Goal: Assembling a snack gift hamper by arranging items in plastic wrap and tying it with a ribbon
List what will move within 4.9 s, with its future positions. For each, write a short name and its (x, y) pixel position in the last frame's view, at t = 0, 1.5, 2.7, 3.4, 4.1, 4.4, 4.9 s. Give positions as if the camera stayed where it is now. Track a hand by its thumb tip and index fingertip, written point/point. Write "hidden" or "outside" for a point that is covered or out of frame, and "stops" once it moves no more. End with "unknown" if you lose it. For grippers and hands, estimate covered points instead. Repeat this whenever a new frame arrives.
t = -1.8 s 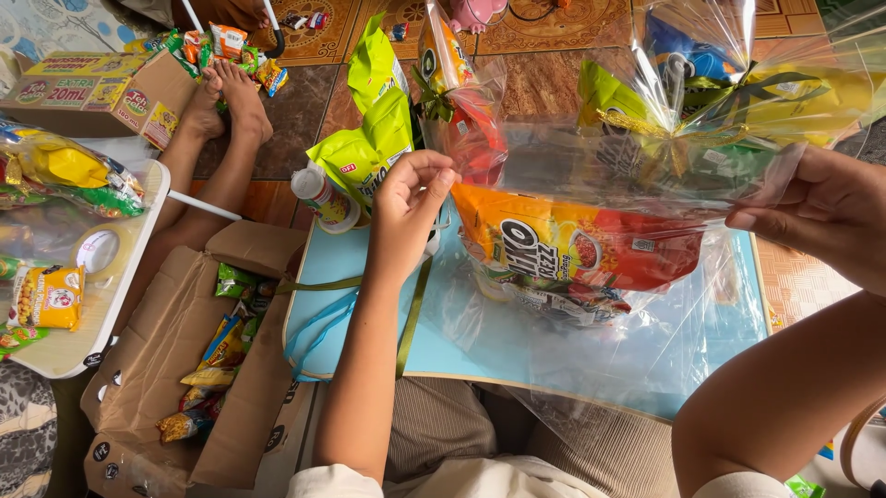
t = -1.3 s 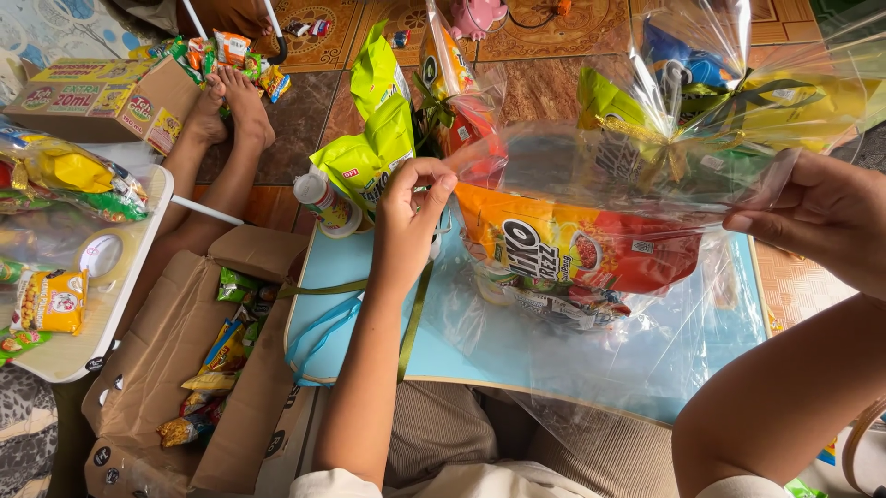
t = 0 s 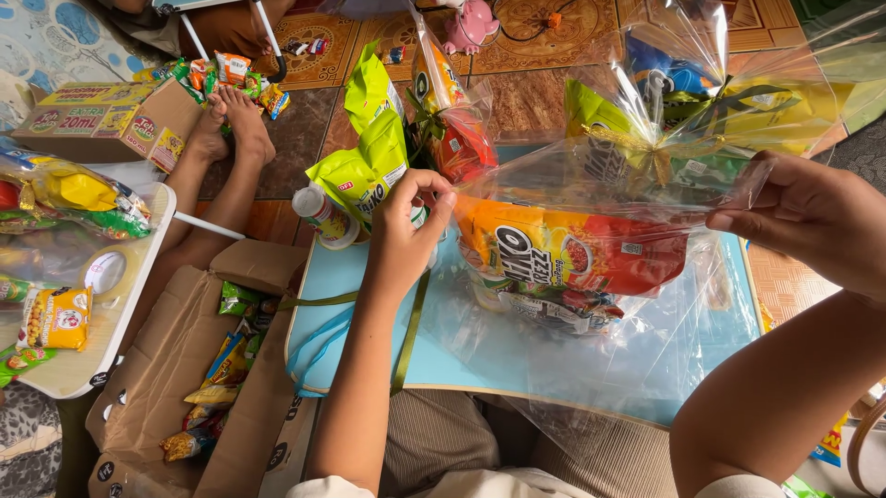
left hand: (448, 195)/(447, 195) (431, 180)/(431, 174) (412, 194)/(422, 195) (413, 195)/(420, 194) (408, 193)/(418, 192) (412, 196)/(419, 196) (417, 201)/(418, 201)
right hand: (722, 226)/(731, 219) (732, 209)/(743, 206) (733, 229)/(735, 226) (723, 235)/(739, 232) (716, 232)/(721, 230) (723, 239)/(742, 238) (713, 251)/(733, 256)

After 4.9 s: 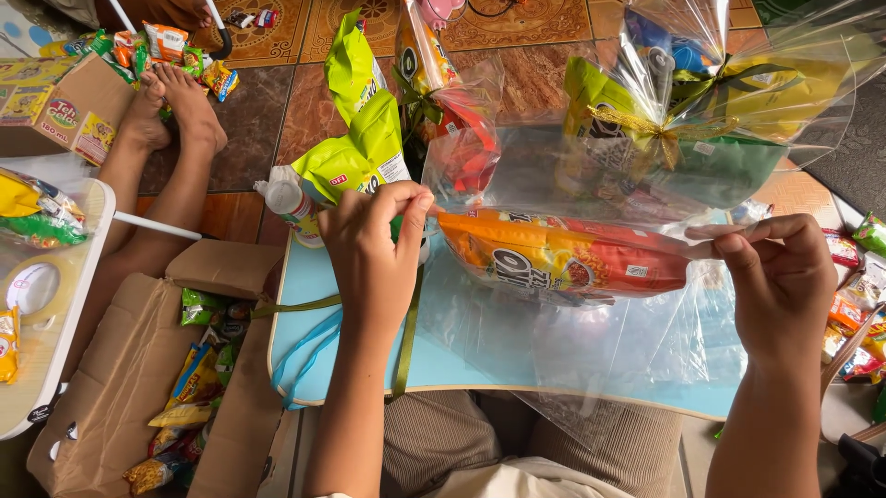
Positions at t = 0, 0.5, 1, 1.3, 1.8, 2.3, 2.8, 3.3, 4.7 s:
left hand: (425, 198)/(425, 198) (431, 199)/(431, 199) (423, 197)/(431, 198) (425, 198)/(399, 198) (430, 200)/(448, 207) (441, 237)/(448, 211) (441, 227)/(452, 207) (445, 225)/(456, 215) (415, 202)/(409, 203)
right hand: (728, 238)/(748, 243) (719, 248)/(766, 254) (722, 251)/(776, 260) (726, 255)/(766, 262) (721, 253)/(712, 257) (699, 287)/(708, 246) (704, 261)/(709, 238) (711, 255)/(715, 239) (784, 249)/(769, 244)

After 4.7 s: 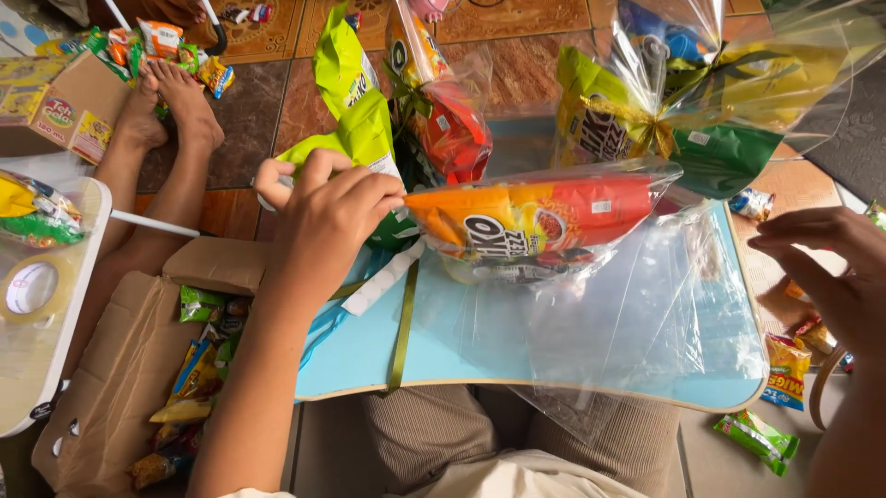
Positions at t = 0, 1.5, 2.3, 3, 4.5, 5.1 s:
left hand: (401, 199)/(394, 200) (406, 231)/(406, 228) (407, 247)/(407, 242) (405, 248)/(410, 241) (409, 257)/(404, 254) (406, 253)/(405, 248)
right hand: (776, 242)/(761, 236) (694, 217)/(693, 224) (701, 239)/(703, 244) (711, 243)/(701, 241) (707, 263)/(703, 255) (704, 262)/(708, 258)

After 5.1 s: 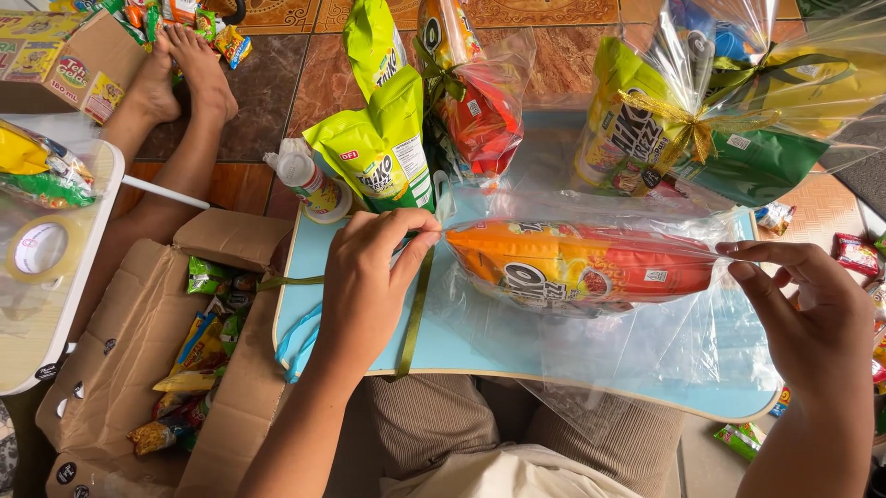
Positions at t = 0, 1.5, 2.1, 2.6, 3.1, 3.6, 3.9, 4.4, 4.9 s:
left hand: (435, 234)/(434, 230) (436, 226)/(430, 230) (435, 231)/(428, 235) (437, 235)/(409, 243) (437, 233)/(437, 231) (437, 231)/(441, 228) (439, 232)/(430, 224) (439, 217)/(405, 219) (438, 213)/(437, 216)
right hand: (736, 265)/(741, 261) (734, 261)/(747, 268) (728, 256)/(749, 264) (726, 255)/(782, 216) (735, 258)/(745, 258) (739, 257)/(749, 256) (741, 255)/(747, 256) (741, 256)/(753, 259) (734, 246)/(762, 248)

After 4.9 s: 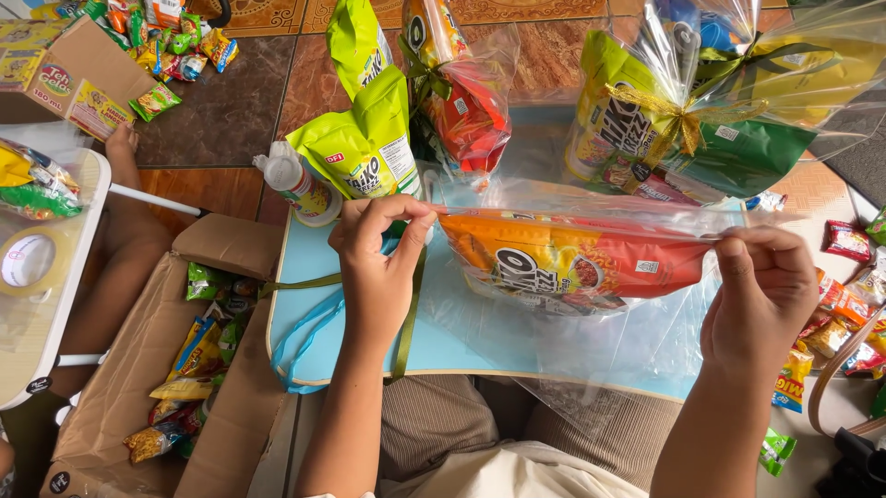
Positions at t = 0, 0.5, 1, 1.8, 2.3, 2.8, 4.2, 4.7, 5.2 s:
left hand: (427, 214)/(426, 217) (430, 216)/(436, 205) (428, 215)/(438, 206) (429, 219)/(438, 209) (424, 216)/(427, 218) (428, 213)/(420, 206) (428, 215)/(441, 201) stops
right hand: (725, 238)/(753, 239) (720, 236)/(743, 246) (726, 244)/(758, 216) (728, 251)/(736, 218) (730, 245)/(738, 235) (729, 241)/(743, 239) (718, 244)/(733, 226) (716, 248)/(735, 233) (718, 242)/(726, 237)

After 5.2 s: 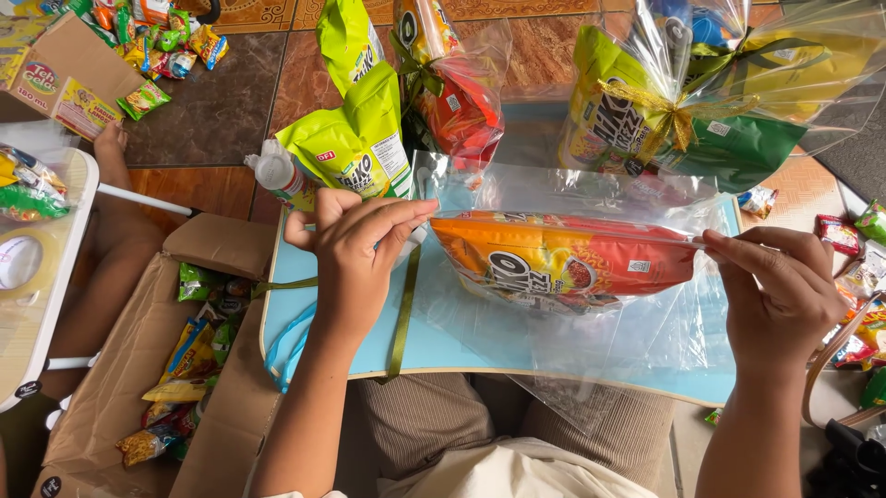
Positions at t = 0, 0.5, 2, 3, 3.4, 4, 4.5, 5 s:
left hand: (413, 214)/(434, 203) (424, 225)/(437, 214) (406, 216)/(424, 223) (403, 226)/(423, 234) (414, 231)/(427, 230) (417, 230)/(420, 227) stops
right hand: (710, 239)/(718, 234) (714, 242)/(718, 230) (727, 250)/(718, 241) stops

